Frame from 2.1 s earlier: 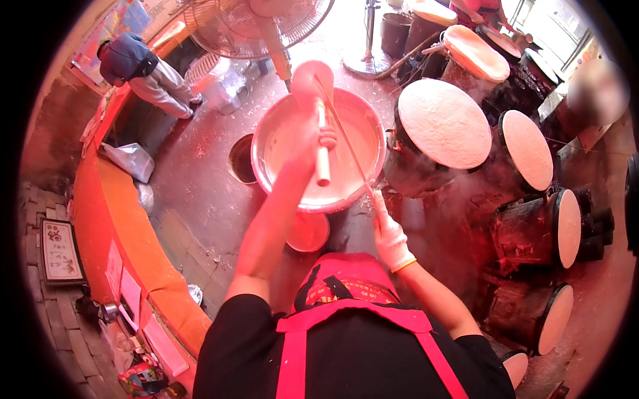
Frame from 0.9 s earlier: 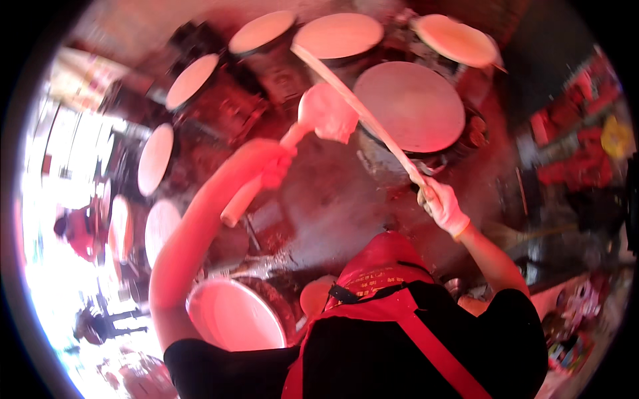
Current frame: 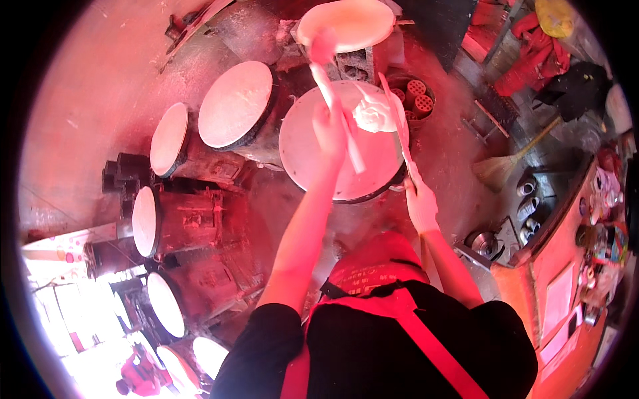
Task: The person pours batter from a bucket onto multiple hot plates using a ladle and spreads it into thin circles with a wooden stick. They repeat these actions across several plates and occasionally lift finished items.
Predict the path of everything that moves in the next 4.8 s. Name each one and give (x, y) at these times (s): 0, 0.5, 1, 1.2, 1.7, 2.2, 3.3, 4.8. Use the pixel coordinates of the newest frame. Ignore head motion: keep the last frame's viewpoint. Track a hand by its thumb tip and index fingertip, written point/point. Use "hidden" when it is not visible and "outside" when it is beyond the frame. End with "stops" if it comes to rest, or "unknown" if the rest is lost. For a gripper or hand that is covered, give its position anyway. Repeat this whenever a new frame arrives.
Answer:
metal ladle with pale handle: (330, 97) (250, 193) (249, 238) (252, 240) (266, 248) (270, 262) (270, 251) (263, 282)
long flat wooden stick: (404, 155) (378, 186) (387, 173) (366, 160) (397, 139) (400, 151) (372, 187) (349, 206)
left hand: (339, 101)/(342, 107) (270, 209)/(271, 215) (268, 251)/(268, 253) (271, 251)/(271, 254) (285, 253)/(288, 256) (289, 263)/(292, 267) (286, 261)/(288, 258) (279, 294)/(282, 286)
right hand: (410, 183)/(412, 166) (378, 188)/(384, 175) (381, 182)/(385, 167) (367, 164)/(371, 151) (396, 146)/(396, 136) (405, 151)/(395, 141) (418, 214)/(409, 206) (355, 217)/(353, 204)

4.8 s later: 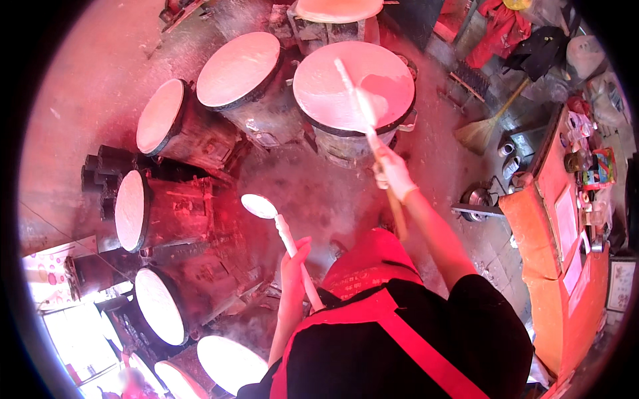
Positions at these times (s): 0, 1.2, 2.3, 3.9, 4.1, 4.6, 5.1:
metal ladle with pale handle: (286, 236) (321, 188) (338, 189) (240, 218) (221, 211) (137, 186) (136, 184)
long flat wooden stick: (371, 140) (387, 103) (410, 101) (378, 132) (363, 137) (188, 116) (144, 154)
left hand: (307, 247)/(307, 239) (337, 196)/(339, 198) (348, 198)/(347, 204) (244, 218)/(246, 218) (222, 208)/(228, 206) (137, 187)/(143, 182) (135, 184)/(140, 179)
right hand: (380, 147)/(374, 139) (413, 116)/(405, 110) (409, 104)/(402, 101) (383, 143)/(384, 131) (367, 145)/(372, 131) (196, 117)/(203, 118) (152, 141)/(157, 137)

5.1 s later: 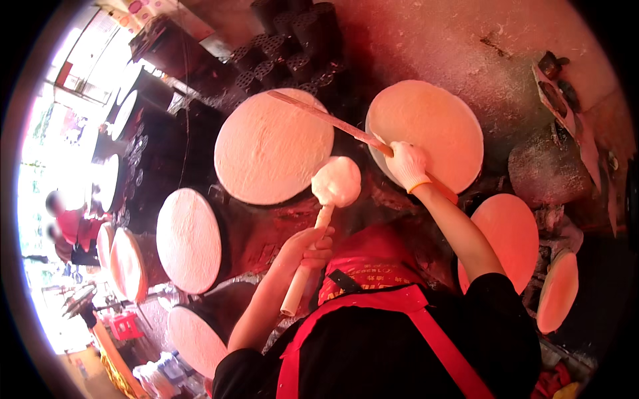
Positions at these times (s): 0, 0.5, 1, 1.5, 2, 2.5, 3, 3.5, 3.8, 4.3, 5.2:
metal ladle with pale handle: (321, 224) (352, 161) (399, 159) (443, 171) (456, 147) (445, 128) (367, 131) (326, 174) (331, 177) (330, 197) (339, 245)
long flat wooden stick: (359, 135) (623, 241) (559, 330) (538, 333) (505, 183) (459, 193) (437, 183) (454, 190) (437, 166) (453, 161) (446, 158)
large thin round pancake: (426, 136) (587, 168) (574, 278) (560, 289) stops
left hand: (321, 227)/(332, 229) (345, 167)/(359, 172) (390, 148)/(415, 150) (439, 171)/(439, 171) (452, 153)/(451, 138) (442, 133)/(440, 126) (373, 133)/(379, 132) (320, 176)/(327, 201) (320, 178)/(335, 200) (328, 198)/(345, 208) (338, 246)/(353, 249)
right hand: (386, 149)/(393, 150) (625, 223)/(624, 218) (564, 325)/(563, 322) (542, 330)/(542, 323) (507, 232)/(516, 209) (450, 212)/(462, 200) (435, 185)/(444, 177) (452, 191)/(456, 183) (439, 164)/(441, 155) (454, 165)/(453, 156) (471, 171)/(462, 163)

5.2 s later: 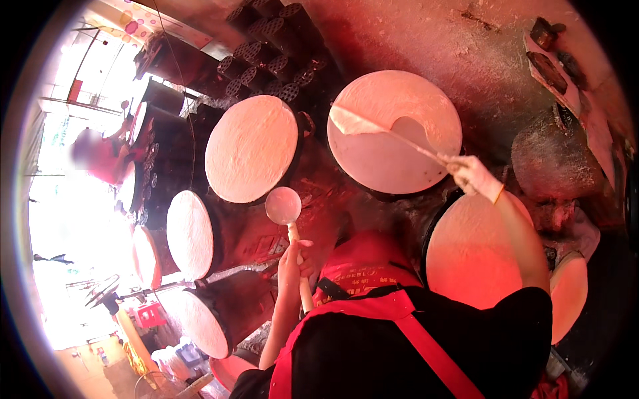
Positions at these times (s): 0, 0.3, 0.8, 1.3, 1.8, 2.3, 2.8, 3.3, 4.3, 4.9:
metal ladle with pale handle: (295, 239) (295, 246) (283, 230) (228, 249) (235, 255) (252, 261) (288, 258) (316, 258) (305, 237) (322, 206)
long flat wooden stick: (419, 150) (406, 163) (398, 196) (320, 140) (349, 202) (371, 212) (411, 217) (437, 178) (416, 197) (398, 215)
left hand: (293, 240)/(309, 244) (297, 249)/(310, 253) (286, 235)/(297, 241) (234, 262)/(244, 268) (240, 263)/(248, 268) (257, 270)/(266, 275) (293, 267)/(303, 274) (321, 267)/(330, 272) (304, 250)/(313, 251) (329, 214)/(325, 219)
right hand: (447, 162)/(439, 154) (436, 182)/(427, 173) (425, 238)/(424, 224) (326, 138)/(321, 134) (349, 208)/(358, 196) (369, 224)/(377, 208) (410, 229)/(412, 213) (435, 179)/(437, 169) (412, 197)/(418, 186) (401, 235)/(404, 222)

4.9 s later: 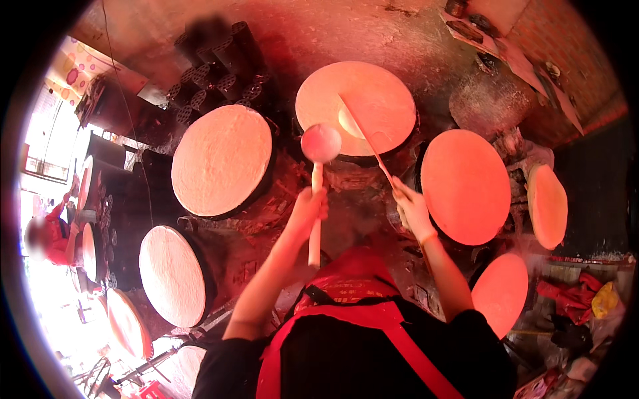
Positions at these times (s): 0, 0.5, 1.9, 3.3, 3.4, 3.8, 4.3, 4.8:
metal ladle with pale handle: (318, 184) (333, 147) (226, 321) (243, 394) outside outside outside outside
long flat wooden stick: (386, 175) (383, 174) (181, 216) (104, 277) (97, 307) (106, 296) (136, 295) outside
large thin round pancake: (222, 161) (222, 161) (222, 161) (125, 277) (125, 309) (124, 332) (129, 329) (129, 329)
left hand: (327, 189)/(324, 195) (345, 142)/(343, 146) (228, 323)/(233, 316) (245, 394)/(245, 387) outside outside outside outside
right hand: (396, 191)/(393, 181) (395, 180)/(389, 169) (204, 212)/(193, 193) (86, 277)/(88, 283) (74, 302)/(77, 305) (102, 302)/(105, 306) (135, 300)/(140, 301) outside

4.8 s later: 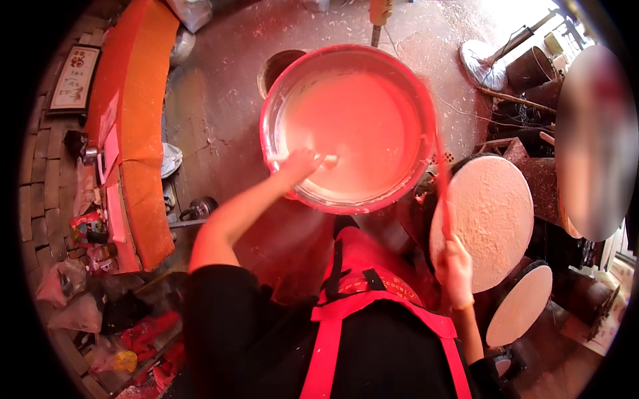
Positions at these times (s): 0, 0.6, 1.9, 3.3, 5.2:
metal ladle with pale handle: (318, 162) (353, 138) (274, 164) (478, 392) (453, 365)
long flat wooden stick: (446, 214) (381, 189) (458, 324) (438, 398) (452, 398)
left hand: (308, 156)/(313, 142) (349, 130)/(356, 136) (275, 159)/(281, 173) (472, 395)/(474, 391) (439, 374)/(441, 367)
right hand: (453, 242)/(449, 226) (386, 215)/(391, 188) (436, 338)/(458, 334) (428, 397)/outside outside/(454, 396)

